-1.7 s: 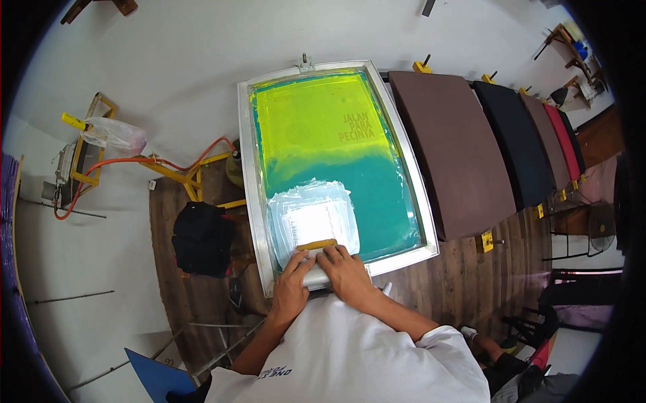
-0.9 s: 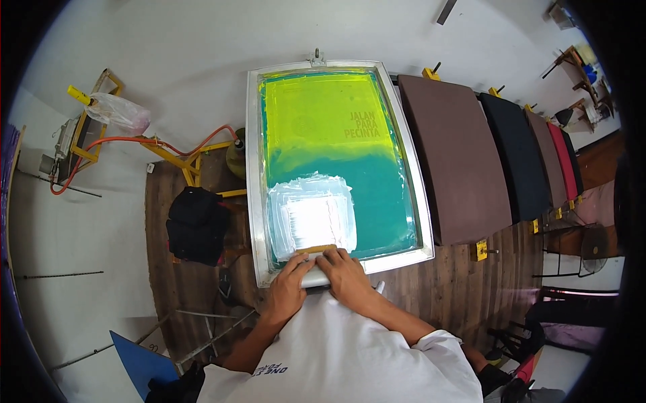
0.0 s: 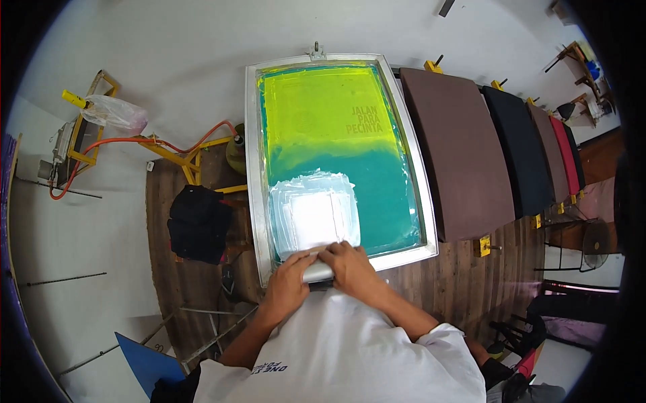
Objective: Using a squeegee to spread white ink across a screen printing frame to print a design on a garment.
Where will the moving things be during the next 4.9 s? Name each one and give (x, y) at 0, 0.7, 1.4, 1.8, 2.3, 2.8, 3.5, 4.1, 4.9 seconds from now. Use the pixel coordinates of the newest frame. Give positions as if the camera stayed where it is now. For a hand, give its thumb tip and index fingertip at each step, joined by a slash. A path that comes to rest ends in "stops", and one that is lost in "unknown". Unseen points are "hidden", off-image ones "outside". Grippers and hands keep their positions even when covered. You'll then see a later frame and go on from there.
squeegee with aluminum handle and yellow blade: (318, 267) (319, 268) (317, 268) (307, 200) (318, 266) (317, 234) (312, 210) (318, 244) (311, 211)
left hand: (299, 278)/(312, 255) (299, 280)/(314, 256) (299, 277)/(311, 253) (293, 210)/(304, 192) (300, 273)/(312, 252) (302, 250)/(313, 227) (297, 218)/(306, 202) (303, 253)/(313, 237) (297, 222)/(306, 205)
right hand: (334, 269)/(322, 252) (335, 272)/(322, 255) (334, 269)/(321, 253) (324, 210)/(316, 196) (335, 269)/(327, 252) (335, 242)/(325, 226) (330, 217)/(320, 202) (338, 250)/(327, 237) (332, 220)/(321, 206)

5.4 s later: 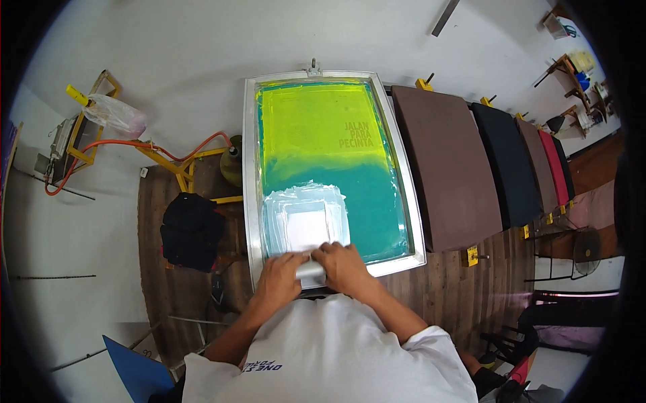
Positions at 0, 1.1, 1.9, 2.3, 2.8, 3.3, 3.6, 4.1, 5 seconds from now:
squeegee with aluminum handle and yellow blade: (311, 271) (306, 251) (309, 267) (305, 245) (306, 240) (307, 251) (306, 257) (307, 256) (307, 266)
left hand: (292, 278)/(304, 256) (288, 269)/(300, 245) (291, 279)/(302, 255) (287, 258)/(299, 235) (288, 259)/(301, 234) (287, 267)/(301, 241) (287, 269)/(300, 244) (289, 272)/(303, 248) (288, 281)/(303, 259)
right hand: (329, 273)/(316, 256) (323, 262)/(312, 245) (324, 274)/(313, 255) (322, 249)/(311, 234) (321, 250)/(310, 234) (324, 256)/(310, 238) (321, 258)/(311, 244) (323, 263)/(311, 246) (323, 275)/(311, 257)

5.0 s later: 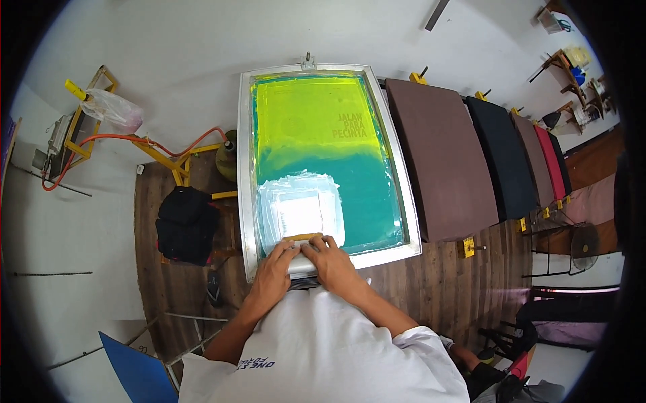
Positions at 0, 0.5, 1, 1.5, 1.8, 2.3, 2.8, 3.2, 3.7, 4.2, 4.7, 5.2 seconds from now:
squeegee with aluminum handle and yellow blade: (302, 256) (307, 258) (311, 243) (305, 224) (310, 256) (299, 217) (293, 237) (302, 243) (302, 225) (297, 204) (309, 245) (304, 214)
left hand: (283, 272)/(298, 248) (288, 275)/(302, 251) (291, 251)/(302, 229) (287, 232)/(300, 212) (291, 267)/(302, 245) (282, 233)/(298, 208) (274, 252)/(289, 227) (283, 257)/(298, 233) (283, 237)/(297, 217) (280, 216)/(292, 197) (290, 254)/(302, 234) (287, 221)/(297, 206)
right hand: (318, 264)/(306, 246) (325, 270)/(309, 248) (331, 247)/(311, 228) (319, 230)/(308, 215) (327, 263)/(313, 244) (321, 226)/(311, 208) (313, 244)/(297, 224) (322, 255)/(305, 232) (323, 235)/(308, 218) (317, 215)/(306, 201) (330, 248)/(311, 231) (318, 221)/(309, 205)

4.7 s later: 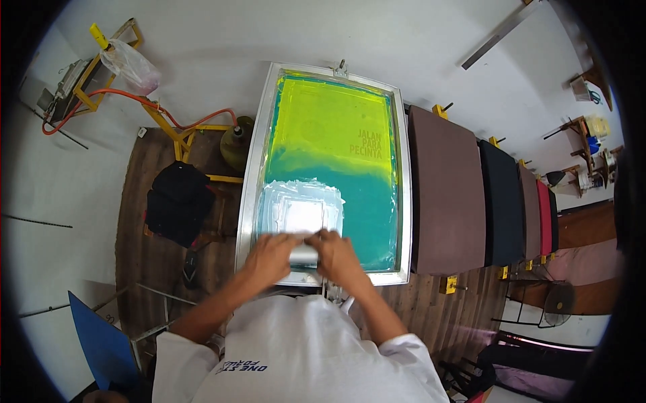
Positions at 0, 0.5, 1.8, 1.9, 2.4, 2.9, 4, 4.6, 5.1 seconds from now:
squeegee with aluminum handle and yellow blade: (304, 253) (305, 221) (296, 235) (293, 216) (302, 221) (306, 204) (300, 242) (289, 245) (296, 222)
left hand: (283, 258)/(299, 240) (286, 225)/(299, 212) (271, 242)/(293, 223) (271, 221)/(292, 207) (281, 217)/(298, 206) (286, 199)/(302, 195) (279, 249)/(295, 230) (266, 258)/(284, 237) (282, 237)/(288, 219)
right hand: (323, 260)/(308, 239) (317, 230)/(311, 213) (313, 249)/(302, 224) (307, 232)/(300, 210) (318, 234)/(305, 208) (311, 220)/(308, 198) (318, 252)/(306, 235) (303, 252)/(293, 232) (314, 235)/(294, 216)

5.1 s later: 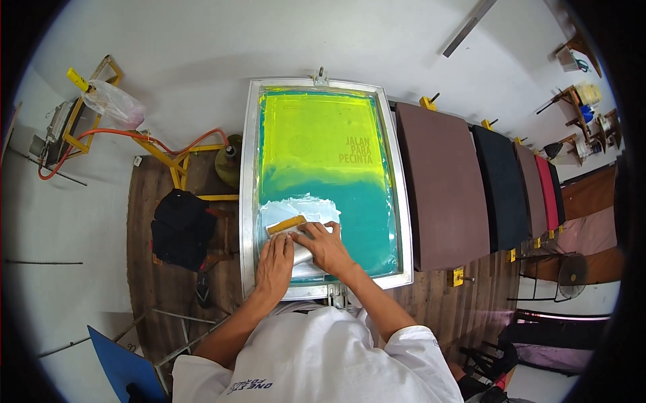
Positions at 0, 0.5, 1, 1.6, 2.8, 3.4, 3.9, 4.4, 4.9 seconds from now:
squeegee with aluminum handle and yellow blade: (296, 240) (305, 217) (320, 227) (318, 256) (298, 203) (306, 254) (305, 265) (302, 256) (306, 238)
left hand: (284, 256)/(288, 237) (290, 225)/(303, 207) (301, 233)/(315, 221) (299, 261)/(308, 253) (286, 216)/(292, 204) (284, 267)/(302, 245) (283, 281)/(299, 258) (292, 271)/(299, 252) (286, 249)/(301, 229)
right hand: (315, 249)/(293, 234) (320, 218)/(306, 211) (337, 237)/(323, 221) (334, 267)/(318, 251) (321, 212)/(308, 202) (314, 258)/(313, 248) (318, 273)/(307, 254) (323, 269)/(304, 248) (326, 248)/(309, 231)

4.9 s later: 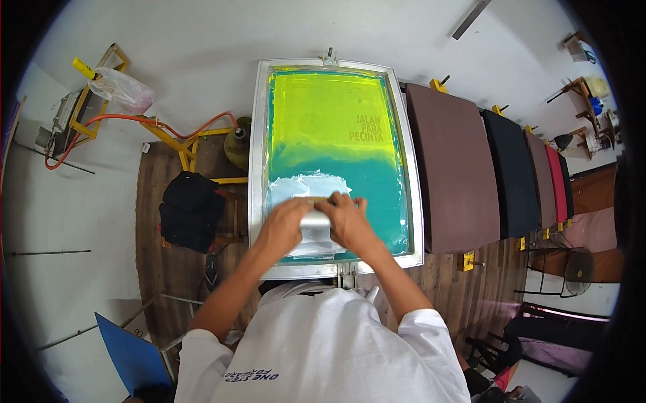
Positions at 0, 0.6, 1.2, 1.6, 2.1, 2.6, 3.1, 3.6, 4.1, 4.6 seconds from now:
squeegee with aluminum handle and yellow blade: (316, 215) (310, 198) (314, 224) (313, 260) (313, 222) (312, 224) (307, 196) (315, 224) (304, 223) (303, 222)
left hand: (295, 226)/(310, 205) (294, 207)/(305, 193) (299, 235)/(308, 221) (292, 271)/(307, 248) (293, 235)/(308, 214) (298, 233)/(306, 220) (298, 208)/(301, 194) (289, 227)/(309, 213) (283, 218)/(300, 212) (288, 212)/(306, 211)
right hand: (336, 225)/(318, 207) (331, 209)/(318, 197) (336, 235)/(320, 221) (331, 271)/(316, 250) (330, 235)/(319, 221) (334, 233)/(322, 221) (333, 208)/(323, 196) (318, 238)/(322, 224) (289, 244)/(302, 223) (299, 245)/(308, 222)

